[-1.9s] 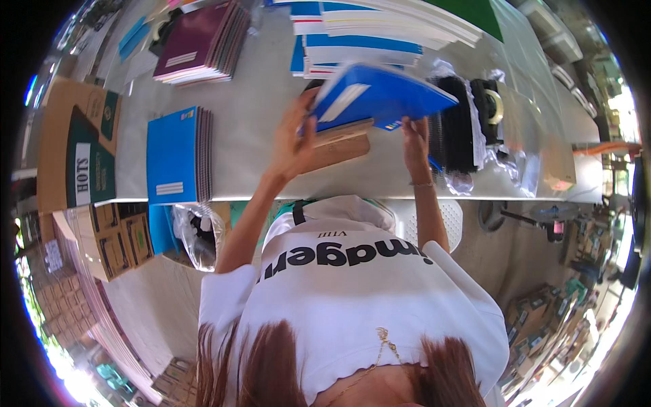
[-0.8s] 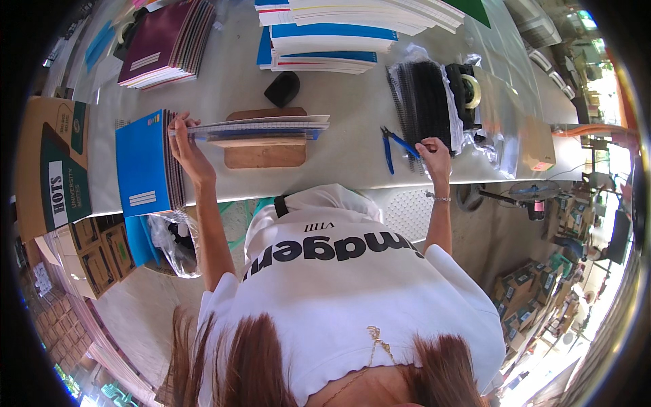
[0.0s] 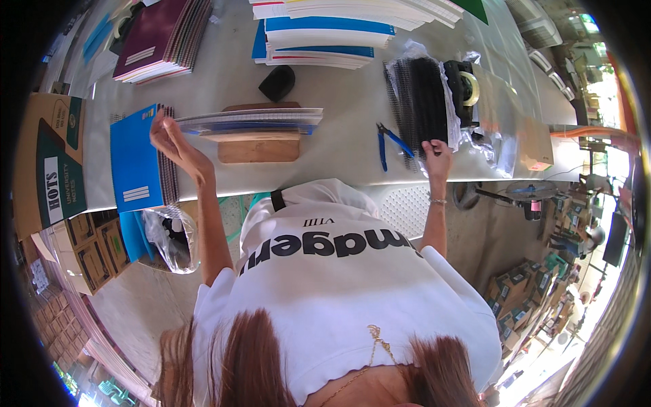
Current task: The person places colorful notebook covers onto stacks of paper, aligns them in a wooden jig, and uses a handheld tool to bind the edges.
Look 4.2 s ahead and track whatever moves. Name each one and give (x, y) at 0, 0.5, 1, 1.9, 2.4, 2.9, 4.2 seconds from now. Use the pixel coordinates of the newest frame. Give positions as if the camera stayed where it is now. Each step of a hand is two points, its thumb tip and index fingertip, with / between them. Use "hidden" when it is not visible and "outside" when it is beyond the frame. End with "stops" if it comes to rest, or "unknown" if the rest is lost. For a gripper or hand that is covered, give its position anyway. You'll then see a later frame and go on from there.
blue notebook: (249, 121) (245, 120) (237, 123) (236, 125) (241, 134) (239, 120) (240, 118)
black spiral coil: hidden hidden (396, 133) (340, 117) (334, 145) (341, 116) (340, 106)
left hand: (170, 119)/(169, 110) (287, 138)/(275, 127) (326, 127)/(301, 105) (322, 125)/(314, 115) (315, 155)/(316, 136) (319, 123)/(315, 106) (330, 114)/(312, 94)
right hand: (425, 141)/(433, 141) (459, 136)/(461, 135) (386, 117)/(386, 109) (339, 127)/(337, 113) (337, 149)/(331, 143) (340, 123)/(338, 116) (347, 110)/(337, 99)

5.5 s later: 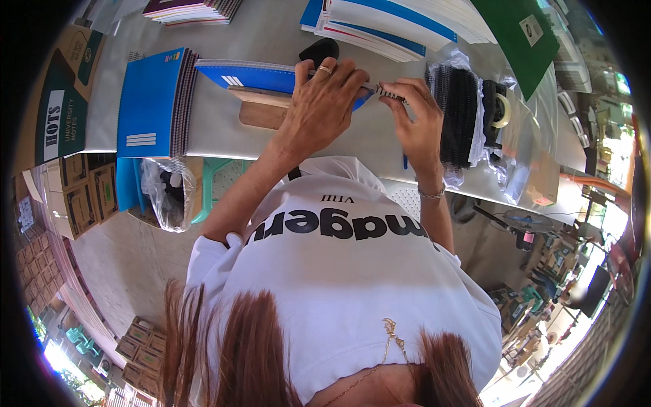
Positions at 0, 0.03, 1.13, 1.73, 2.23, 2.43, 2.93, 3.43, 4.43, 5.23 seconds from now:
blue notebook: (279, 80) (279, 80) (279, 80) (280, 78) (281, 74) (295, 84) (286, 84) (288, 80) (291, 89) (291, 89)
black spiral coil: (390, 95) (390, 96) (385, 93) (385, 94) (384, 85) (389, 91) (388, 94) (408, 97) (389, 110) (389, 110)
green notebook cover: (517, 39) (517, 39) (517, 39) (517, 39) (517, 39) (517, 39) (132, 64) outside hidden outside
left hand: (357, 91)/(363, 79) (357, 91)/(364, 78) (368, 93)/(369, 79) (366, 93)/(370, 79) (359, 94)/(374, 66) (306, 88)/(298, 39) (126, 105)/(114, 96) unknown
right hand: (388, 99)/(388, 89) (387, 99)/(387, 89) (394, 96)/(386, 80) (395, 103)/(386, 84) (382, 86)/(384, 80) (375, 86)/(377, 81) (367, 89)/(372, 81) (365, 87)/(367, 84) (476, 111)/(475, 111) (471, 121)/(470, 122)

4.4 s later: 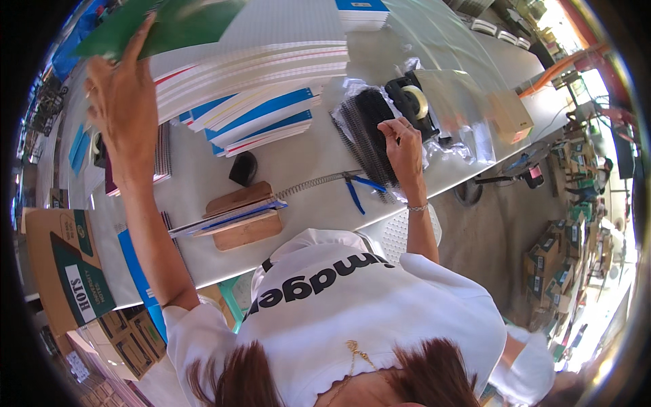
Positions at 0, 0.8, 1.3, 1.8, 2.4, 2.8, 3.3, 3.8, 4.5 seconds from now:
black spiral coil: (317, 182) (317, 182) (317, 182) (317, 182) (317, 182) (317, 182) (317, 182) (320, 173) (303, 225)
green notebook cover: (163, 24) (225, 1) (240, 9) (245, 15) (231, 20) (219, 25) (138, 68) hidden hidden
clear plastic sheet: (456, 110) (456, 110) (456, 110) (466, 107) (480, 35) outside (281, 50) stops
wooden jig: (244, 221) (244, 221) (244, 221) (244, 221) (244, 221) (244, 221) (244, 221) (244, 221) (222, 214)
left hand: (142, 58)/(151, 24) (183, 37)/(183, 21) (232, 54)/(214, 24) (222, 61)/(210, 30) (231, 64)/(216, 44) (235, 72)/(218, 47) (202, 137)/(184, 121) (265, 217)/(238, 205) (271, 224)/(243, 210)
right hand: (383, 128)/(383, 127) (393, 134)/(395, 134) (415, 123)/(414, 122) (474, 124)/(476, 128) (504, 42)/(507, 40) outside (368, 4)/outside (313, 162)/(313, 161) (257, 178)/(253, 165)

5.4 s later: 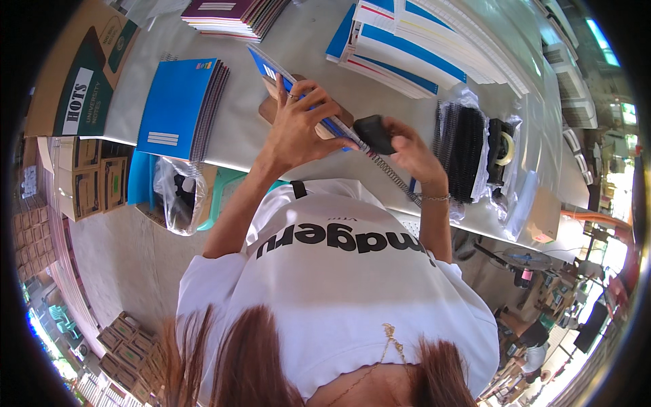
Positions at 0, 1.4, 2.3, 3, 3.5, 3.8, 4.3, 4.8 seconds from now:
blue notebook: (303, 102) (311, 105) (321, 116) (330, 115) stops
black spiral coil: (391, 173) (388, 160) (394, 178) (405, 167) (404, 167) (401, 169) (401, 165) (399, 157)
black rubber pad: (373, 133) (352, 113) (342, 89) (401, 134) (388, 121) (391, 128) (394, 118) (381, 129)
wooden jig: (295, 112) (304, 125) (303, 121) (307, 135) stops
left hand: (349, 150)/(337, 121) (347, 137)/(336, 104) (353, 152)/(340, 120) (353, 138)/(338, 105) (354, 140)/(337, 102) (358, 144)/(342, 105) (357, 140)/(340, 107) (354, 135)/(340, 102)
right hand: (395, 142)/(372, 133) (371, 126)/(374, 118) (336, 104)/(346, 74) (425, 143)/(390, 122) (411, 124)/(392, 108) (401, 119)/(389, 101) (393, 114)/(389, 107) (381, 121)/(377, 116)

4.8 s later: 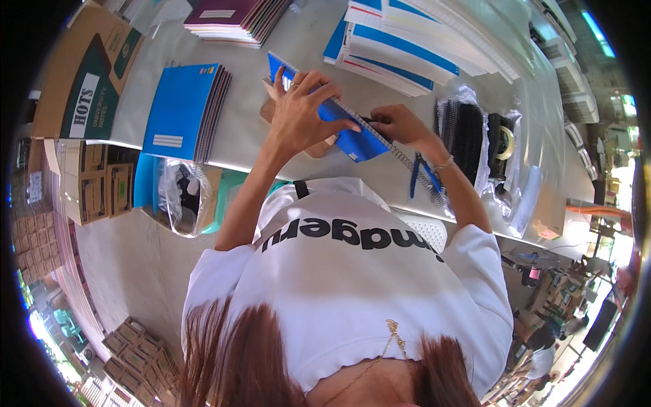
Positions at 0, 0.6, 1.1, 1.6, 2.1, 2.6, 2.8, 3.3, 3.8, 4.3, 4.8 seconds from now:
blue notebook: (331, 112) (331, 111) (328, 113) (329, 114) (331, 114) (321, 110) (335, 114) (348, 127) (355, 125) stops
black spiral coil: (396, 152) (395, 144) (391, 145) (391, 150) (385, 137) (368, 148) (381, 136) (387, 156) (387, 141) (381, 133) (385, 135)
black rubber pad: (378, 126) (398, 95) (383, 103) (365, 113) (382, 89) (351, 109) (383, 92) (368, 114) (384, 113) (383, 89) (363, 102)
wooden jig: (299, 124) (299, 124) (299, 124) (299, 124) (299, 124) (304, 129) (309, 134) (322, 139) stops
left hand: (351, 132)/(336, 100) (348, 123)/(332, 93) (345, 125)/(330, 94) (343, 124)/(330, 94) (330, 108)/(313, 71) (315, 99)/(282, 49) (321, 103)/(289, 56) (332, 108)/(312, 57) (336, 106)/(323, 68) (330, 103)/(318, 69) (332, 101)/(322, 68)
right hand: (378, 119)/(375, 115) (390, 108)/(378, 94) (378, 106)/(375, 101) (374, 105)/(371, 100) (378, 96)/(378, 92) (366, 102)/(361, 98) (382, 98)/(379, 95) (381, 104)/(380, 102) (391, 102)/(390, 95) (377, 92)/(371, 88) (365, 102)/(359, 97)

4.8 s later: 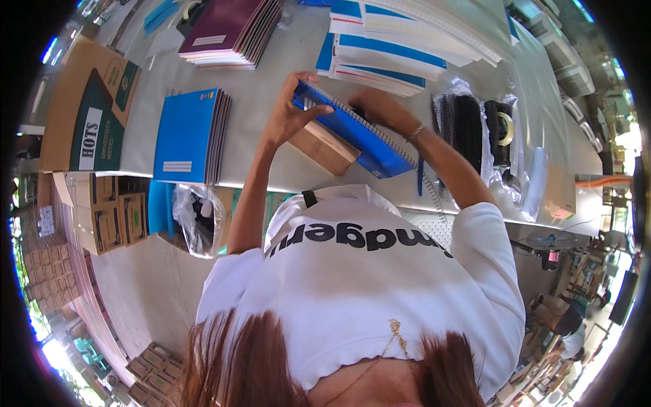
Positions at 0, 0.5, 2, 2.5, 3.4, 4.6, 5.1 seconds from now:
blue notebook: (356, 131) (356, 130) (354, 129) (351, 130) (356, 128) (365, 135) (371, 137)
black spiral coil: (384, 136) (377, 126) (367, 121) (364, 123) (365, 108) (364, 121) (370, 123)
black rubber pad: (359, 109) (374, 113) (361, 104) (356, 78) hidden (334, 102) (334, 102)
blue-handled pliers: (422, 176) (422, 176) (422, 176) (422, 176) (422, 176) (310, 144) (306, 155)
left hand: (328, 112)/(314, 82) (324, 104)/(309, 74) (314, 99)/(307, 67) (309, 98)/(299, 64) (315, 99)/(318, 88) (309, 116)/(316, 108) (309, 126)/(314, 108)
right hand: (361, 108)/(354, 105) (370, 105)/(360, 95) (358, 95)/(348, 88) (354, 90)/(336, 84) (396, 120)/(392, 103) (296, 139)/(308, 122) (299, 138)/(305, 128)

